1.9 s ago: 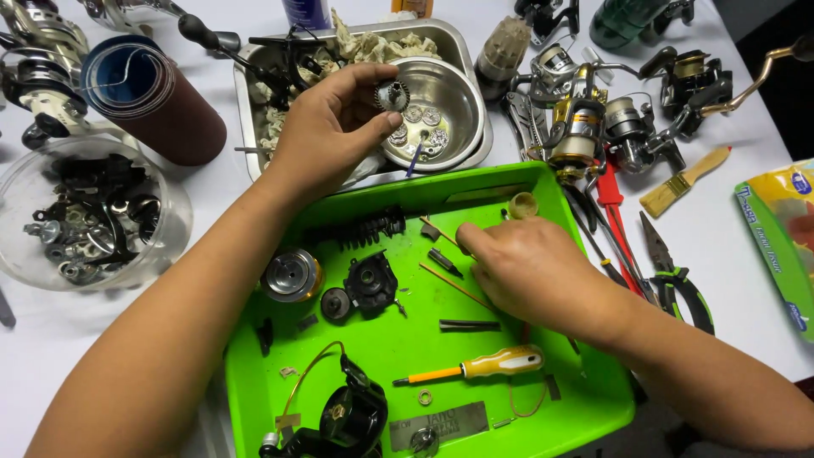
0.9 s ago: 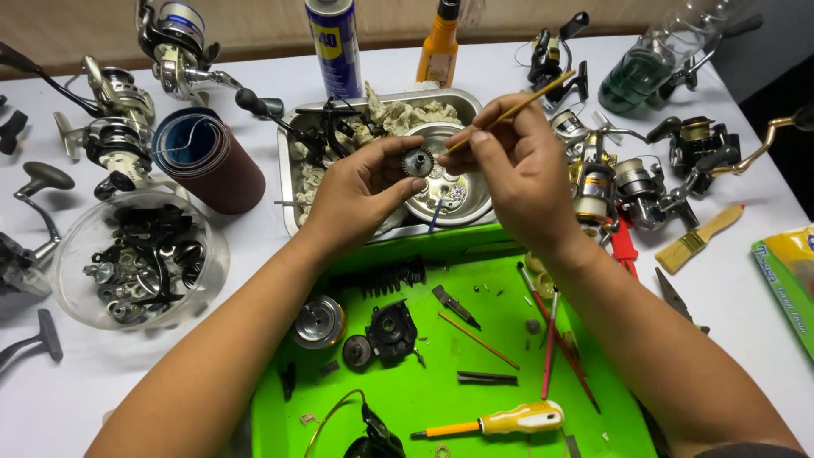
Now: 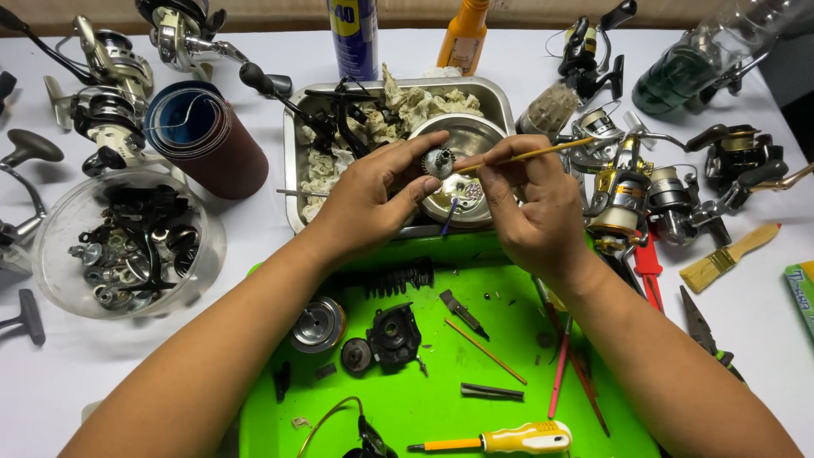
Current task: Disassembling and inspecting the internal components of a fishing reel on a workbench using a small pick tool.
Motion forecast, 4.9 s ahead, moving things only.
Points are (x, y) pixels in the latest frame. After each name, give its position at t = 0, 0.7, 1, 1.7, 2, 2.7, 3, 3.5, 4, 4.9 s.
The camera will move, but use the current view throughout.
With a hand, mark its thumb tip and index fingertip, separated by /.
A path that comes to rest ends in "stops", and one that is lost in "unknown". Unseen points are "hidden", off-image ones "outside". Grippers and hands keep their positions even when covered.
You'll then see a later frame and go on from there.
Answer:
thin wooden pick stick: (524, 156) (507, 165) (499, 177) (518, 162) (513, 163) (517, 157) (511, 160) (506, 165) (514, 160) (508, 166)
left hand: (437, 177)/(443, 128) (436, 181)/(443, 139) stops
right hand: (481, 165)/(487, 160) (470, 171)/(472, 168) (466, 179)/(468, 182) (476, 169)/(478, 169) (471, 173)/(476, 170) (468, 164)/(472, 165) (468, 167)/(474, 167) (463, 173)/(470, 174) (471, 169)/(477, 169) (470, 174)/(476, 174)

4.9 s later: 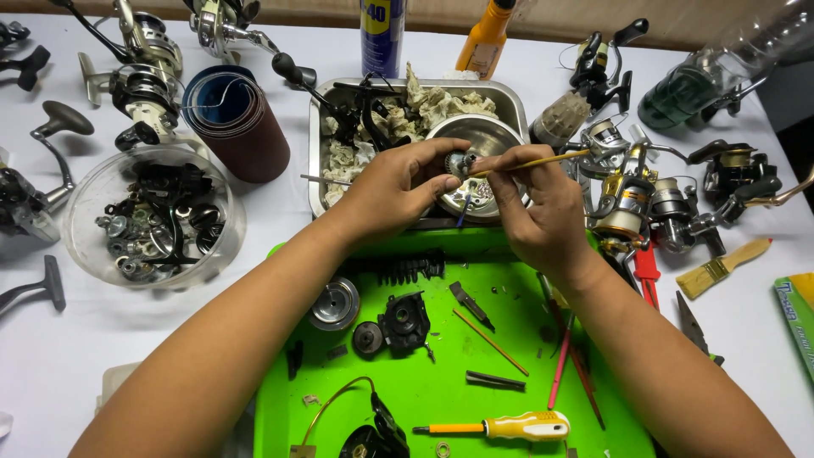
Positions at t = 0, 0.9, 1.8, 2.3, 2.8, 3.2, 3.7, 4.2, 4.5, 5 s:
thin wooden pick stick: (529, 164) (538, 162) (529, 165) (532, 161) (530, 167) (527, 171) (546, 158) (534, 164) stops

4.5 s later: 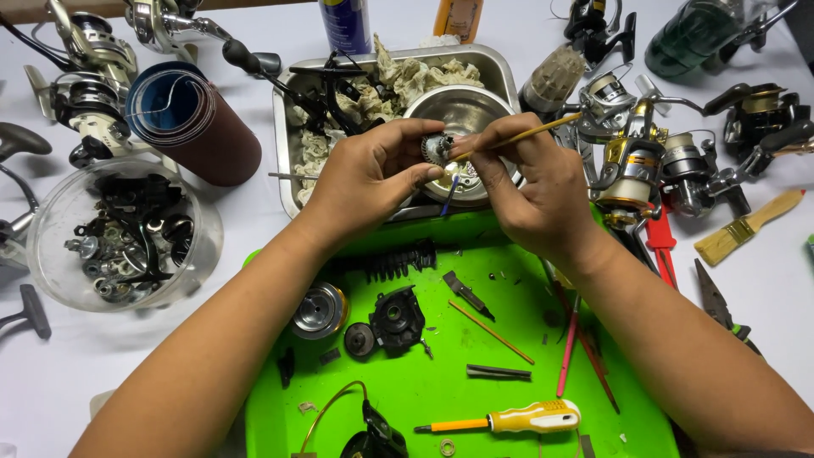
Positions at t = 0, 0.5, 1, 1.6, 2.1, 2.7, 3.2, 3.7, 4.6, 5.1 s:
thin wooden pick stick: (516, 137) (521, 136) (522, 143) (511, 156) (502, 167) (512, 150) (508, 149) (502, 151) (512, 144) (501, 162)
right hand: (472, 148)/(479, 149) (470, 147)/(477, 148) (474, 150)/(481, 152) (467, 159)/(472, 162) (462, 166)/(463, 173) (468, 158)/(475, 164) (467, 155)/(474, 157) (466, 159)/(470, 161) (475, 150)/(479, 151) (465, 167)/(467, 171)

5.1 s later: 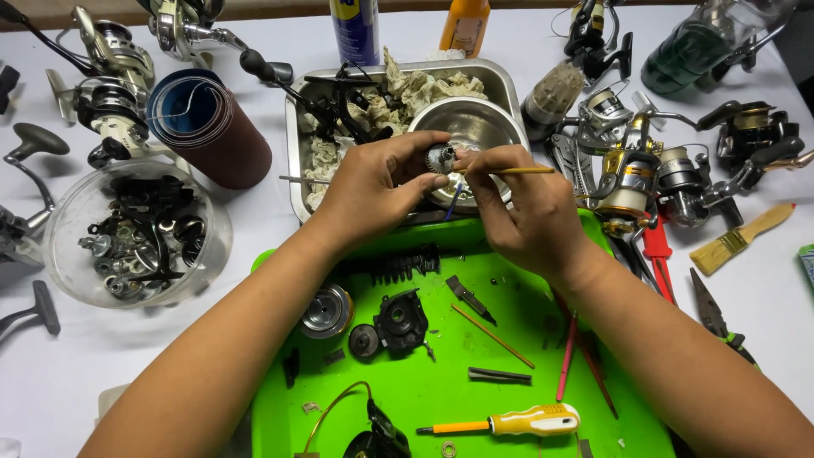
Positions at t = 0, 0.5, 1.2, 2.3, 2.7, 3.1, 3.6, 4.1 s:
thin wooden pick stick: (504, 170) (512, 161) (510, 163) (514, 161) (510, 163) (509, 155) stops
right hand: (470, 174)/(471, 178) (475, 166)/(479, 169) (474, 169)/(478, 175) (479, 166)/(485, 167) (473, 166)/(477, 169) stops

